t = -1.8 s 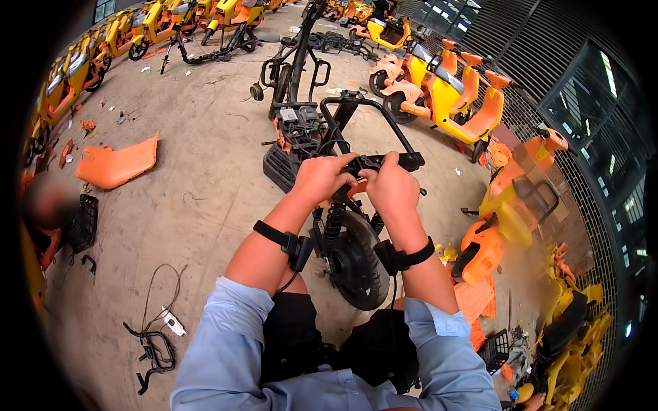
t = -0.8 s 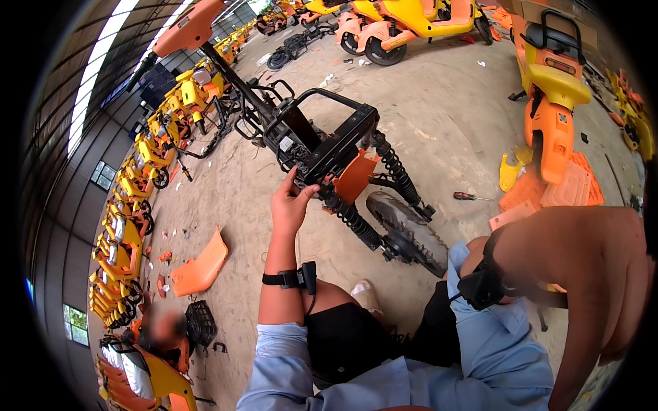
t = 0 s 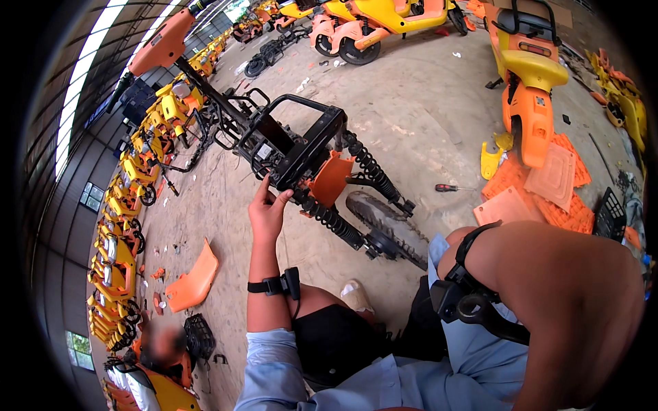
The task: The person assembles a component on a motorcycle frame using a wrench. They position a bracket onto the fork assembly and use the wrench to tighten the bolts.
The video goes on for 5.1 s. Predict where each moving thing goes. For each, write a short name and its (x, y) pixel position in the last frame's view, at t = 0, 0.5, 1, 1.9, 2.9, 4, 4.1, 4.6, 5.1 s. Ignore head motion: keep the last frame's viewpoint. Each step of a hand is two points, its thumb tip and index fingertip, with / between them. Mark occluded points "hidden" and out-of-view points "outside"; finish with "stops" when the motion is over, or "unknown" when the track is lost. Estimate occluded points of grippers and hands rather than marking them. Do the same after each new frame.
black ring wrench: (499, 322) (492, 304) (366, 105) (302, 140) (333, 101) (326, 105) (327, 105) (326, 106) (315, 119)
left hand: (290, 191)/(268, 173) (288, 191)/(266, 172) (247, 171)/(260, 159) (243, 175)/(260, 161) (282, 151)/(279, 145) (287, 159)/(286, 149) (288, 159)/(287, 149) (284, 159)/(286, 148) (274, 152)/(275, 143)

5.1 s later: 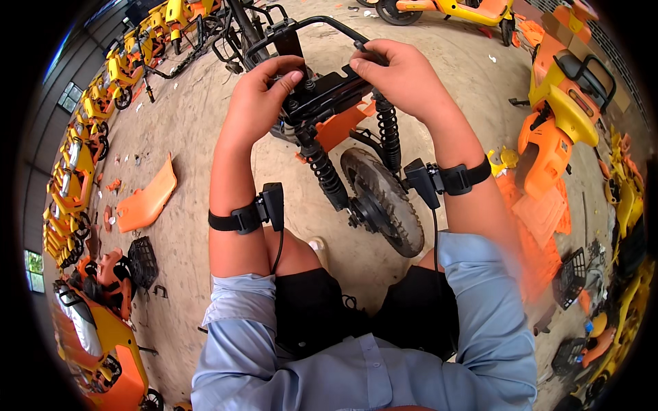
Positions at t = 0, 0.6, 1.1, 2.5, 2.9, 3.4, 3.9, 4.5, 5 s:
black ring wrench: (369, 53) (324, 78) (324, 78) (320, 81) (320, 83) (320, 83) (339, 66) (338, 66) (318, 83)
left hand: (297, 73)/(301, 63) (289, 77)/(294, 73) (287, 79)/(292, 75) (286, 79)/(291, 77) (286, 79)/(291, 77) (286, 79)/(290, 76) (238, 76)/(252, 78) (287, 78)/(289, 78) (316, 95)/(303, 81)
right hand: (352, 64)/(353, 59) (315, 85)/(314, 75) (318, 85)/(315, 75) (313, 89)/(315, 77) (316, 89)/(316, 77) (315, 89)/(315, 75) (324, 76)/(329, 66) (343, 72)/(318, 72) (337, 85)/(324, 81)

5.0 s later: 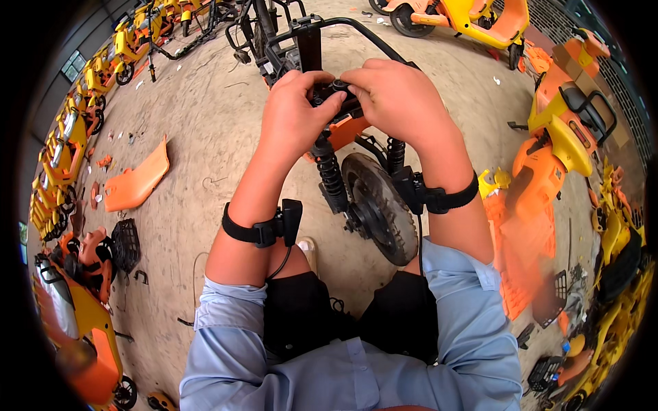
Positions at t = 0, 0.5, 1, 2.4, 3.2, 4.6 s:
black ring wrench: (344, 85) (381, 75) (374, 72) (357, 65) (353, 76) (351, 79)
right hand: (363, 91)/(351, 84) (368, 77)/(351, 72) (365, 80)/(345, 79) (375, 71)/(366, 63) (377, 80)/(361, 72) (375, 84)/(358, 76)

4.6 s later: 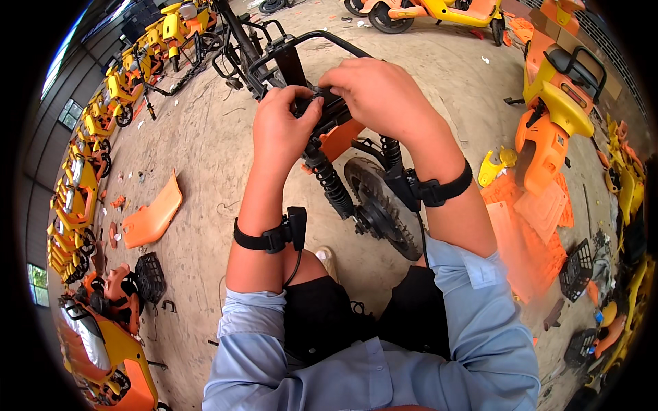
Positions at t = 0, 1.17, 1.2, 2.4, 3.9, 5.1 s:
right hand: (348, 89)/(331, 86) (348, 90)/(337, 89) (348, 90)/(337, 88) (339, 91)/(320, 96) (326, 112)/(319, 105) (322, 117)/(321, 109)

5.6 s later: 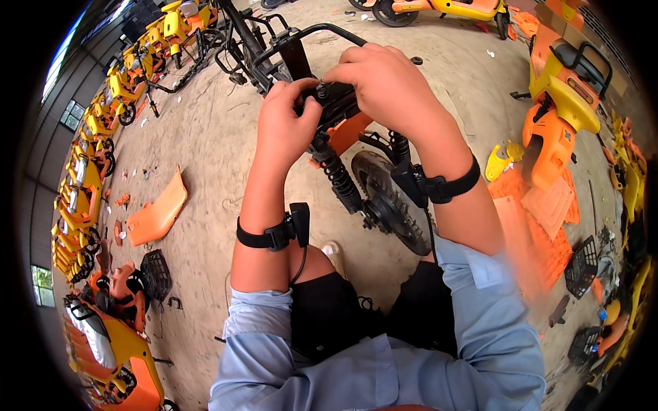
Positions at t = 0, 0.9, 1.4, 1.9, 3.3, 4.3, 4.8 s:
black ring wrench: (368, 72) (379, 78) (356, 72) hidden hidden hidden (354, 75)
right hand: (358, 82)/(333, 79) (346, 87)/(334, 79) (355, 86)/(328, 86) (342, 106)/(331, 97) (349, 94)/(345, 86) (340, 85)/(335, 78) (355, 86)/(334, 86)

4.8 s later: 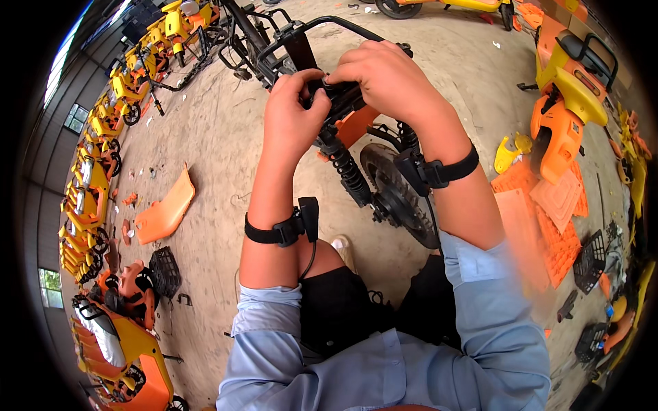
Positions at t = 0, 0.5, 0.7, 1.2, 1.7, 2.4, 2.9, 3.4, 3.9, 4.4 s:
black ring wrench: (358, 68) (315, 55) (372, 64) (372, 64) (372, 65) (324, 63) (359, 64) (346, 72) (334, 80) (328, 80)
right hand: (360, 78)/(338, 79) (345, 81)/(342, 75) (360, 76)/(339, 76) (341, 107)/(339, 99) (359, 78)/(339, 76) (348, 88)/(348, 79) (355, 78)/(336, 79) (335, 100)/(335, 89) (363, 80)/(336, 78) (340, 103)/(336, 94)

